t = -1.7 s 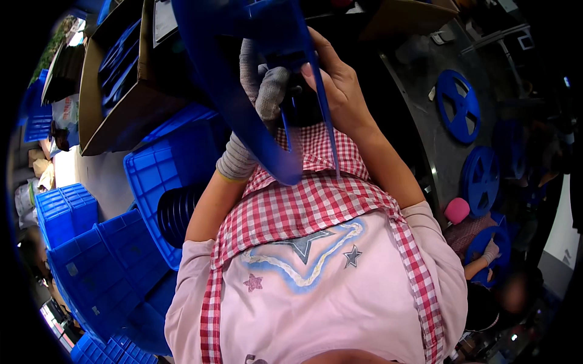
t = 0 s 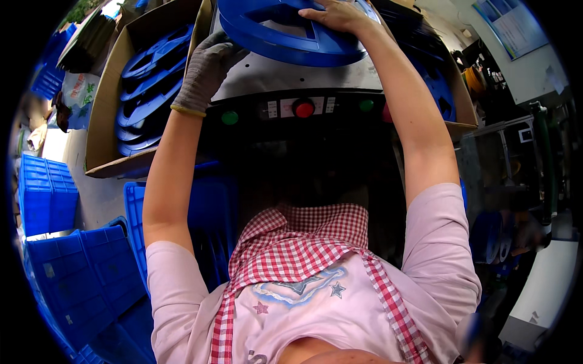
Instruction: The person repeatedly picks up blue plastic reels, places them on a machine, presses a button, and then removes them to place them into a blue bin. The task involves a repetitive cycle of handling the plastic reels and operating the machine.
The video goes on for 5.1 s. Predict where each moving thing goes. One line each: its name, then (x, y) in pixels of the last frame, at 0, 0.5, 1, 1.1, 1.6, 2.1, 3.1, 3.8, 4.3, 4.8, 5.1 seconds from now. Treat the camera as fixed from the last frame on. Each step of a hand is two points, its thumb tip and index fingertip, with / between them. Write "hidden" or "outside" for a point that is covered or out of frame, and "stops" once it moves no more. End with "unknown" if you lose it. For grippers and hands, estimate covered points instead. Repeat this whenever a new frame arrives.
blue plastic reel half: (291, 55) (295, 68) stops
blue plastic reel half: (301, 16) (291, 34) stops
blue plastic reel half: hidden hidden hidden hidden hidden (167, 127) (138, 153) (135, 142) (110, 197) (219, 215) (252, 200)
blue plastic reel half: hidden hidden hidden hidden (427, 104) (446, 110) (432, 113) (481, 151) (415, 168) (299, 212) (327, 202)
left hand: (229, 45)/(239, 34) (232, 94)/(222, 76) (230, 128)/(208, 97) (236, 125)/(219, 92) (451, 247)/(468, 239) (220, 139)/(231, 119) (104, 191)/(116, 168) (130, 145)/(115, 139) (122, 240)/(126, 206) (296, 219)/(289, 181) (305, 213)/(291, 173)
right hand: (300, 14)/outside (322, 39)/(326, 13) (362, 109)/(372, 75) (373, 97)/(386, 71) (415, 101)/(435, 99) (441, 104)/(448, 104) (440, 122)/(440, 114) (482, 168)/(477, 158) (410, 193)/(385, 170) (326, 220)/(323, 165) (333, 211)/(327, 164)

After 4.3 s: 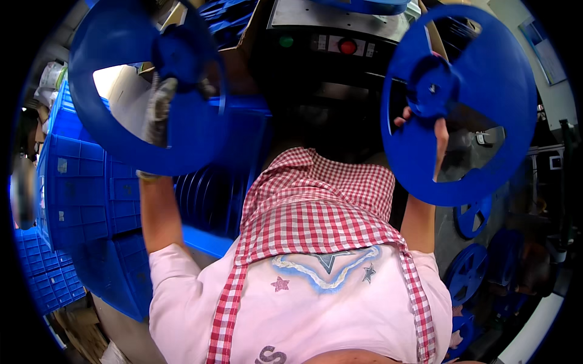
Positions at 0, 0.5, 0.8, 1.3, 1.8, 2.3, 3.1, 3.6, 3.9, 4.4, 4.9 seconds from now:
blue plastic reel half: (360, 7) (360, 7) (360, 7) (360, 7) (360, 7) (360, 7) (360, 7) outside (271, 58) (196, 182) (232, 185)
blue plastic reel half: outside outside outside outside outside outside outside outside (280, 52) (205, 178) (240, 186)
blue plastic reel half: (164, 68) (272, 86) (303, 84) (319, 87) (326, 57) (341, 28) (422, 72) (490, 148) (487, 167) (452, 134) (405, 84)
blue plastic reel half: (446, 98) (334, 96) (360, 98) (372, 100) (383, 80) (396, 75) (443, 105) (464, 142) (471, 150) (445, 115) (447, 79)
left hand: (166, 94)/(179, 74) (334, 109)/(332, 82) (342, 109)/(334, 79) (350, 110)/(335, 77) (357, 100)/(374, 86) (390, 101)/(403, 90) (366, 48)/(374, 12) outside unknown
right hand: (440, 118)/(419, 98) (361, 104)/(364, 70) (369, 102)/(368, 73) (364, 97)/(365, 74) (400, 110)/(411, 68) (407, 95)/(427, 60) (457, 104)/(457, 99) (473, 151)/(462, 136) (480, 166)/(456, 137) (470, 146)/(436, 122) (456, 75)/(460, 66)

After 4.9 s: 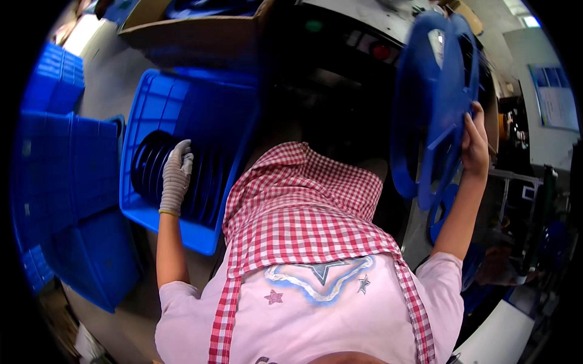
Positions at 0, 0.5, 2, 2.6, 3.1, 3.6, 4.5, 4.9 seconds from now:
blue plastic reel half: (417, 109) (464, 12) outside (492, 3) (492, 3) (492, 3) outside (309, 63)
blue plastic reel half: (453, 105) outside outside outside outside outside outside (371, 20)
left hand: (187, 156)/(188, 140) outside outside (298, 1)/outside (267, 44)/(269, 16) (203, 193)/(199, 183) (174, 194)/(165, 192) (180, 189)/(177, 190)
right hand: (467, 108)/(471, 97) outside outside (437, 77)/(462, 67) (449, 72)/(463, 67) (422, 78)/(423, 68) outside (457, 88)/(465, 79)

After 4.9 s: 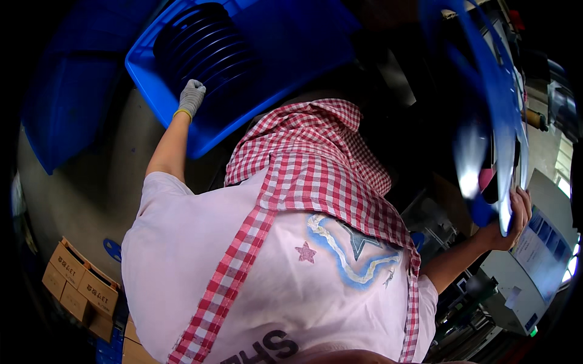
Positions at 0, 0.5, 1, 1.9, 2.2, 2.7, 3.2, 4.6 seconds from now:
blue plastic reel half: (465, 109) (232, 110) (231, 94) hidden hidden hidden hidden hidden
blue plastic reel half: (501, 109) (239, 122) (237, 102) hidden hidden hidden hidden hidden
blue plastic reel half: hidden hidden hidden (500, 224) (479, 211) (474, 214) (468, 209) (420, 222)
left hand: (203, 86)/(199, 85) (227, 87)/(235, 80) (205, 100)/(205, 97) unknown
right hand: (506, 194)/(515, 195) (260, 107)/(248, 106) (361, 110)/(362, 99) (504, 235)/(506, 231) (485, 199)/(486, 212) (475, 226)/(476, 228) (470, 211)/(470, 222) (460, 200)/(470, 170)

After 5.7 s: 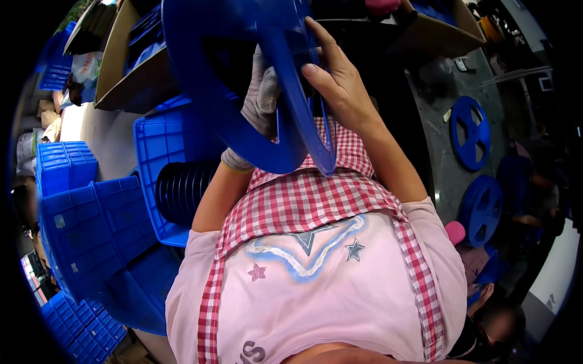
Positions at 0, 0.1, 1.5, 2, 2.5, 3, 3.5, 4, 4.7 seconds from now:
blue plastic reel half: (223, 73) (215, 75) outside outside stops
blue plastic reel half: (299, 68) (282, 71) outside hidden outside stops
blue plastic reel half: hidden hidden hidden hidden hidden hidden outside outside (487, 10)
stack of blue reel halves: hidden hidden hidden hidden hidden hidden outside outside (474, 16)
left hand: (271, 85)/(260, 54) (273, 86)/(262, 55) outside outside (216, 18)/outside (189, 45)/(155, 28) (262, 126)/(270, 104) (273, 136)/(278, 120) (288, 132)/(298, 117)
right hand: (306, 72)/(312, 26) (302, 72)/(310, 25) outside unknown

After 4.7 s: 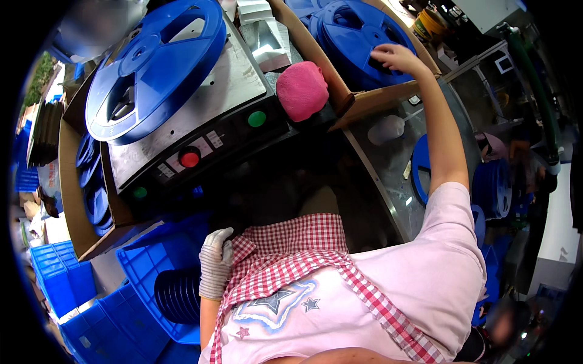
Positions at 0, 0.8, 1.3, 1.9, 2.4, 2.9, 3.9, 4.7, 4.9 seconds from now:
blue plastic reel half: (169, 96) (169, 96) (132, 103) (159, 331) (182, 296) (176, 305) (179, 278) hidden hidden
blue plastic reel half: (146, 59) (146, 59) (128, 228) (162, 331) (187, 298) (179, 308) (179, 280) hidden hidden
blue plastic reel half: (369, 38) (436, 24) (439, 236) (307, 224) (292, 197) (285, 188) (293, 188) (309, 167) (385, 236)
left hand: (227, 243)/(229, 232) (125, 183)/(110, 160) (87, 139)/(84, 127) (141, 335)/(134, 328) (170, 305)/(164, 303) (161, 315)/(157, 308) (155, 276)/(157, 273) (126, 234)/(119, 223) (79, 188)/(59, 176)
right hand: (371, 54)/(375, 48) (422, 41)/(425, 30) (431, 258)/(421, 195) (350, 249)/(304, 214) (323, 220)/(286, 194) (319, 207)/(279, 179) (329, 211)/(288, 179) (345, 197)/(298, 170) (412, 272)/(358, 227)

